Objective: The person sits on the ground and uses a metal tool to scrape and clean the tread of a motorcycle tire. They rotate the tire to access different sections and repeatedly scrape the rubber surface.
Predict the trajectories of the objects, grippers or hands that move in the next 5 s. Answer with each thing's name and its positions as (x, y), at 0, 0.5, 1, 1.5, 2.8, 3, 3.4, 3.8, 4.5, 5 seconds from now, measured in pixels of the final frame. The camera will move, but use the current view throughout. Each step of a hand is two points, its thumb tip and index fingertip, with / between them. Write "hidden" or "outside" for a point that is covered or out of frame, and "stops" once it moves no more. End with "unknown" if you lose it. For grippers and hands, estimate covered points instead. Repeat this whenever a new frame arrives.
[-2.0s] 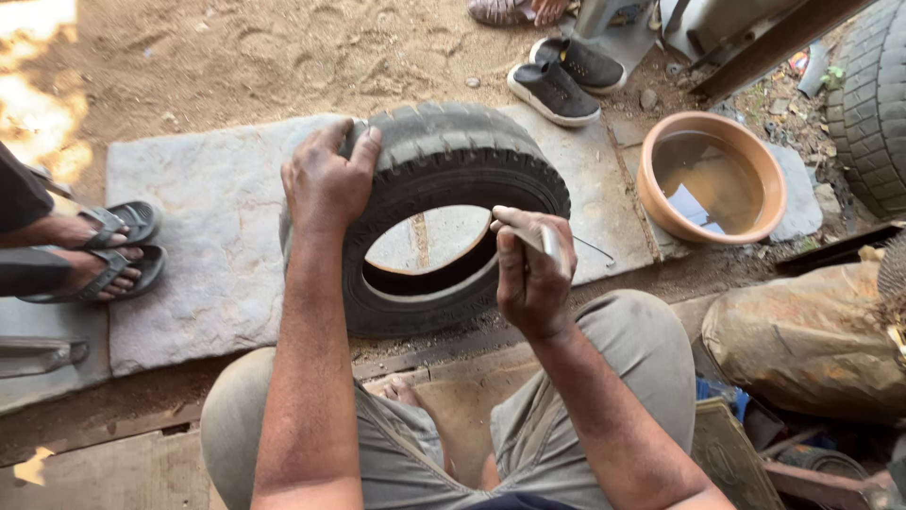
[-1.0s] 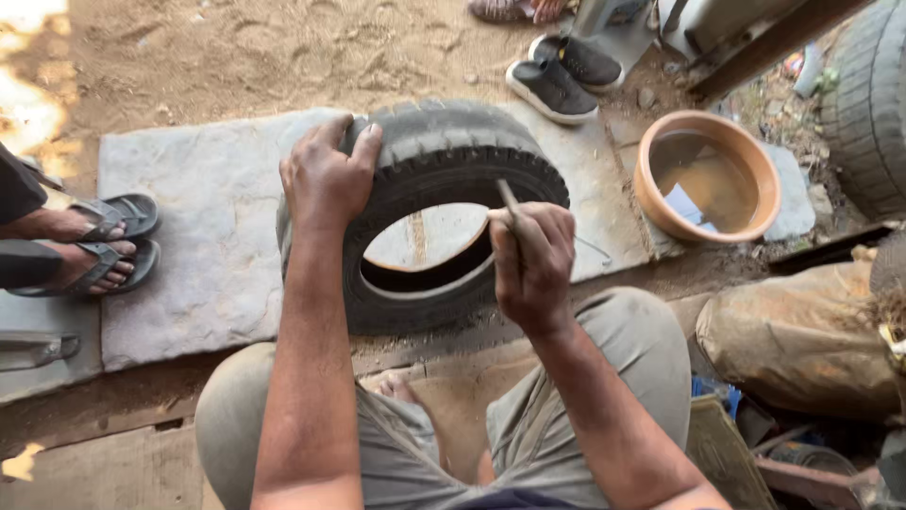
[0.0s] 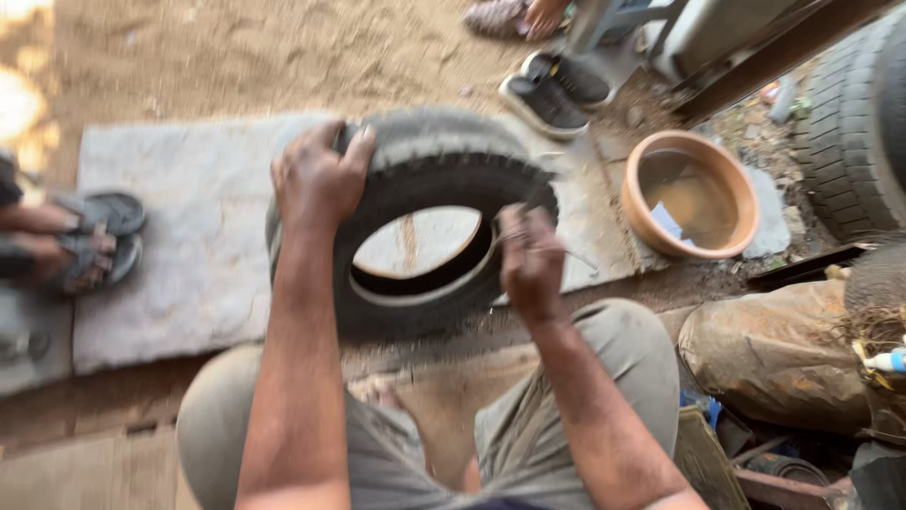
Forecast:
small worn black tire: (416, 198) (416, 195) (422, 195) (421, 200) (483, 196) (463, 202) (467, 192) (477, 197) stops
metal open-end wrench: (527, 215) (545, 222) (478, 211) (465, 219) (513, 219) (510, 217) (535, 254) (489, 263) (489, 268) (491, 210)
left hand: (368, 134)/(341, 124) (351, 133)/(336, 128) (363, 135)/(342, 127) (386, 136)/(356, 127) (439, 173)/(394, 144) (439, 148)/(394, 134) (417, 151)/(384, 137) (407, 157)/(385, 141) (409, 155)/(388, 135) (395, 146)/(377, 129)
right hand: (515, 213)/(502, 229) (523, 212)/(510, 205) (468, 229)/(464, 225) (451, 236)/(449, 231) (488, 229)/(471, 222) (485, 227)/(469, 218) (501, 244)/(488, 228) (480, 256)/(477, 239) (477, 250)/(475, 233) (489, 233)/(487, 224)

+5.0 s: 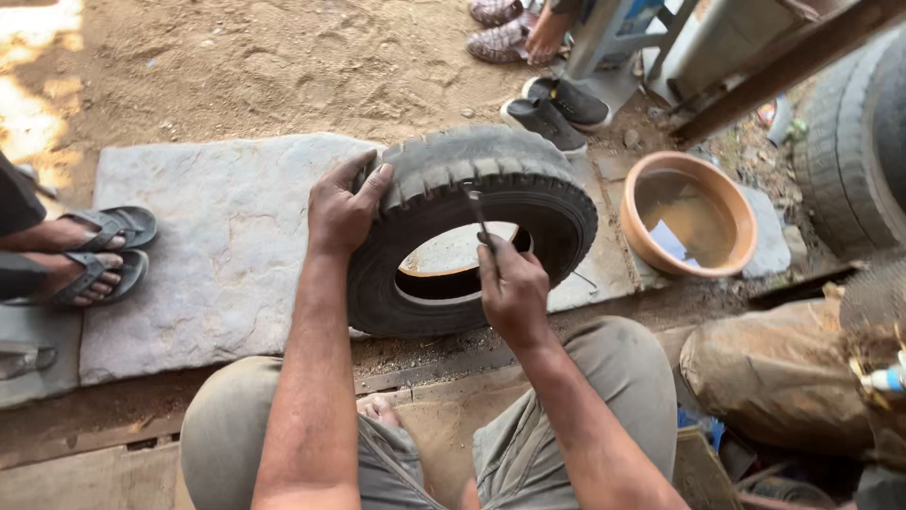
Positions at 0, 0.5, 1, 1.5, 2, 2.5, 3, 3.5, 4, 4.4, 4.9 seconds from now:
small worn black tire: (467, 211) (447, 215) (448, 220) (444, 222) (447, 207) (448, 206) (442, 197) (422, 207) (450, 204) (440, 207) (422, 221)
metal open-end wrench: (483, 227) (481, 247) (478, 231) (506, 254) (504, 215) (536, 231) (506, 205) (497, 234) (427, 219) (483, 214) (561, 248)
left hand: (390, 166)/(373, 150) (402, 162)/(367, 149) (402, 170)/(368, 155) (394, 171)/(362, 158) (377, 163)/(347, 151) (365, 166)/(336, 157) (357, 160)/(332, 151) (360, 167)/(334, 152) (376, 167)/(346, 154) (359, 163)/(335, 151) (339, 172)/(321, 160)
right hand: (481, 248)/(479, 240) (477, 254)/(475, 233) (479, 257)/(477, 240) (500, 261)/(497, 238) (505, 238)/(499, 229) (519, 243)/(517, 224) (506, 231)/(502, 225) (480, 254)/(477, 238) (445, 241)/(443, 242) (483, 236)/(480, 221) (533, 261)/(529, 242)

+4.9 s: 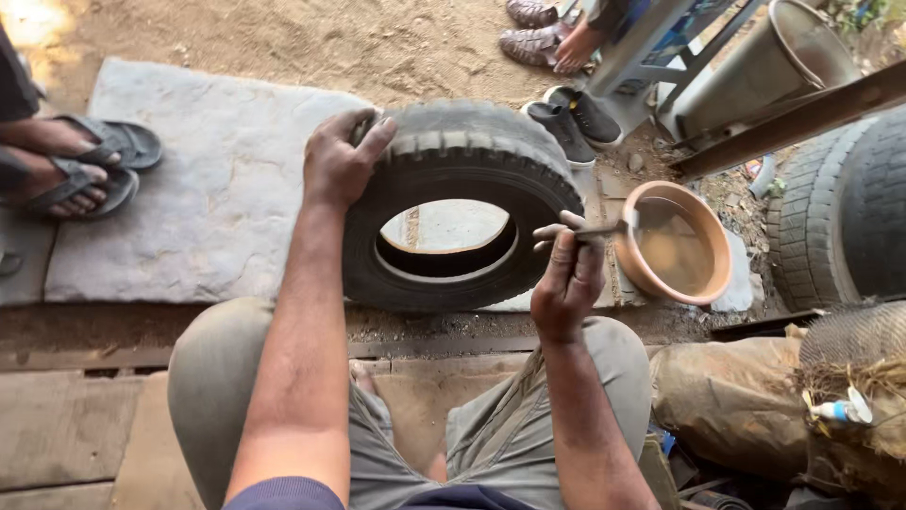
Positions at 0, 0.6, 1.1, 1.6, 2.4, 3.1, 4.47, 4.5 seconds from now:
small worn black tire: (457, 190) (435, 187) (423, 190) (447, 190) (519, 253) (523, 259) (484, 205) (484, 206)
metal open-end wrench: (595, 231) (534, 229) (563, 242) (545, 213) (600, 238) (590, 189) (676, 151) (690, 153)
left hand: (389, 127)/(368, 113) (317, 128)/(315, 125) (286, 140)/(289, 139) (369, 154)/(346, 147) (522, 224)/(504, 227) (514, 205)/(539, 223) (437, 114)/(491, 128) (437, 115)/(489, 130)
right hand: (567, 239)/(564, 222) (530, 233)/(518, 232) (542, 241)/(532, 228) (526, 236)/(524, 229) (596, 237)/(594, 232) (604, 216)/(614, 210) (652, 200)/(644, 190) (666, 201)/(658, 194)

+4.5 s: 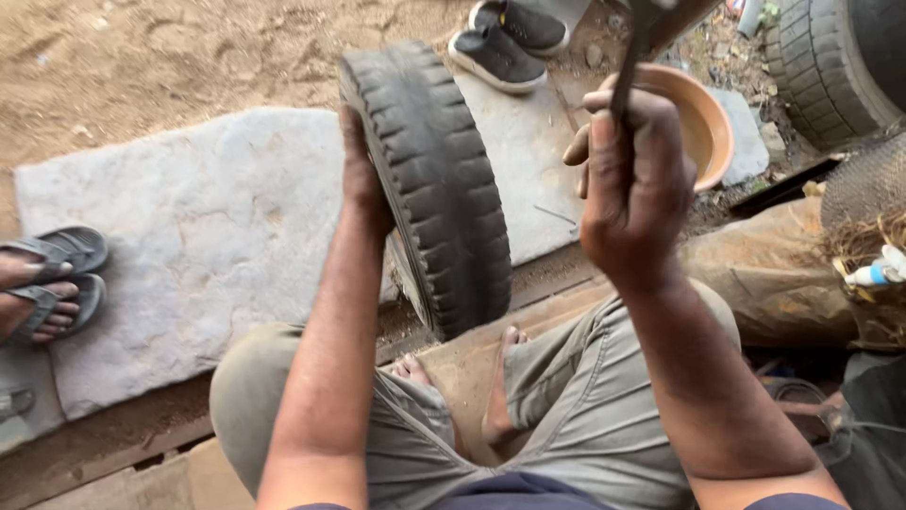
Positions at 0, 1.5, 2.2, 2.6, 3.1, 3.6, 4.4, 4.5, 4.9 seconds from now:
small worn black tire: (432, 191) (451, 215) (456, 228) (452, 216) (440, 206) (430, 189) (427, 189) (433, 189) (432, 179)
metal open-end wrench: (626, 74) (496, 172) (496, 163) (502, 167) (569, 106) (486, 161) (512, 169) (568, 159) (538, 170)
left hand: (339, 112)/(412, 103) (363, 121)/(427, 123) (367, 122)/(430, 112) (359, 118)/(420, 118) (351, 135)/(419, 133) (377, 161)/(427, 159) (361, 143)/(418, 142) (364, 148)/(418, 147) (403, 180)/(405, 142)
right hand: (612, 141)/(602, 133) (510, 182)/(520, 184) (509, 184)/(513, 175) (517, 193)/(519, 181) (584, 170)/(576, 152) (497, 192)/(501, 178) (537, 200)/(527, 202) (559, 195)/(553, 192) (532, 188)/(520, 197)

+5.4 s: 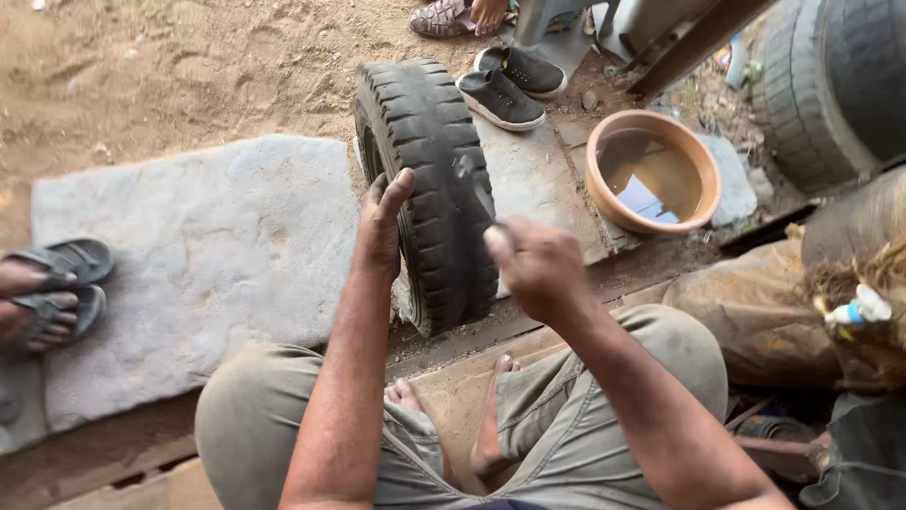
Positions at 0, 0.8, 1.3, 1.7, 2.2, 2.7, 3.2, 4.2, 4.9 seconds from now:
small worn black tire: (429, 195) (431, 188) (429, 185) (429, 191) (442, 185) (434, 188) (462, 238) (464, 231) (464, 213)
metal open-end wrench: (484, 200) (546, 191) (481, 214) (486, 216) (544, 216) (520, 189) (616, 149) hidden (510, 217)
left hand: (406, 175)/(399, 165) (402, 176)/(390, 180) (403, 167)/(396, 174) (426, 177)/(420, 171) (436, 186)/(423, 178) (431, 185)/(434, 189) (430, 168)/(465, 173) (427, 157)/(453, 165) (457, 167)/(426, 166)
right hand: (494, 233)/(496, 234) (530, 223)/(523, 235) (480, 235)/(498, 244) (492, 240)/(506, 247) (517, 227)/(515, 226) (511, 209)/(500, 225) (590, 164)/(555, 181) (556, 233)/(547, 243) (525, 231)/(529, 240)

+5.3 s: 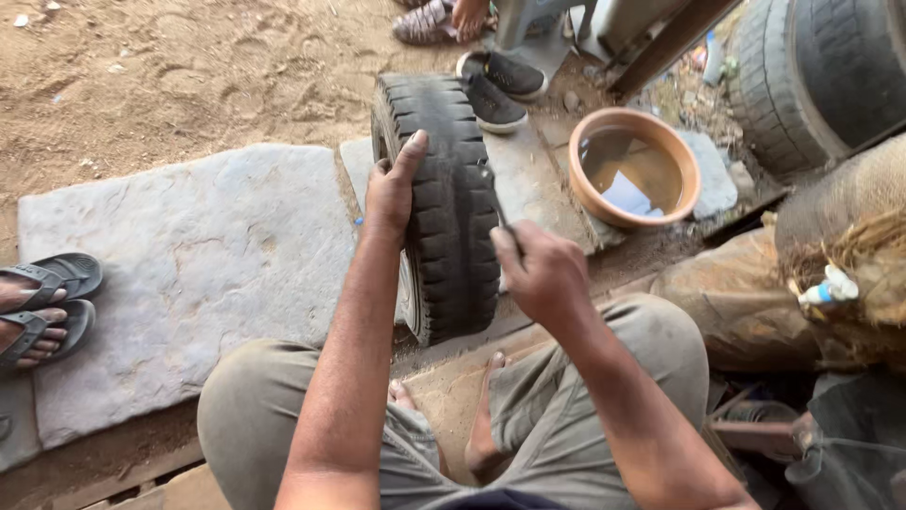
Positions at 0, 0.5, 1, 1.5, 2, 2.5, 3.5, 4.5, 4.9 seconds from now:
small worn black tire: (440, 207) (441, 198) (438, 195) (439, 187) (441, 179) (436, 172) (431, 201) (425, 208) (369, 188)
metal open-end wrench: (498, 211) (548, 207) (475, 220) (547, 203) (479, 235) (519, 206) (546, 188) hidden hidden
left hand: (422, 137)/(422, 149) (420, 129)/(420, 139) (414, 109)/(417, 125) (431, 192)/(412, 186) (413, 166)/(422, 181) (406, 161)/(414, 179) (375, 171)/(432, 169) (366, 171)/(426, 164) (276, 155)/(332, 143)
right hand: (501, 227)/(511, 240) (512, 229)/(513, 226) (483, 245)/(490, 238) (519, 226)/(517, 220) (485, 255)/(494, 249) (501, 233)/(508, 226) (521, 209)/(505, 203) (547, 383)/(548, 382) (495, 328)/(496, 327)

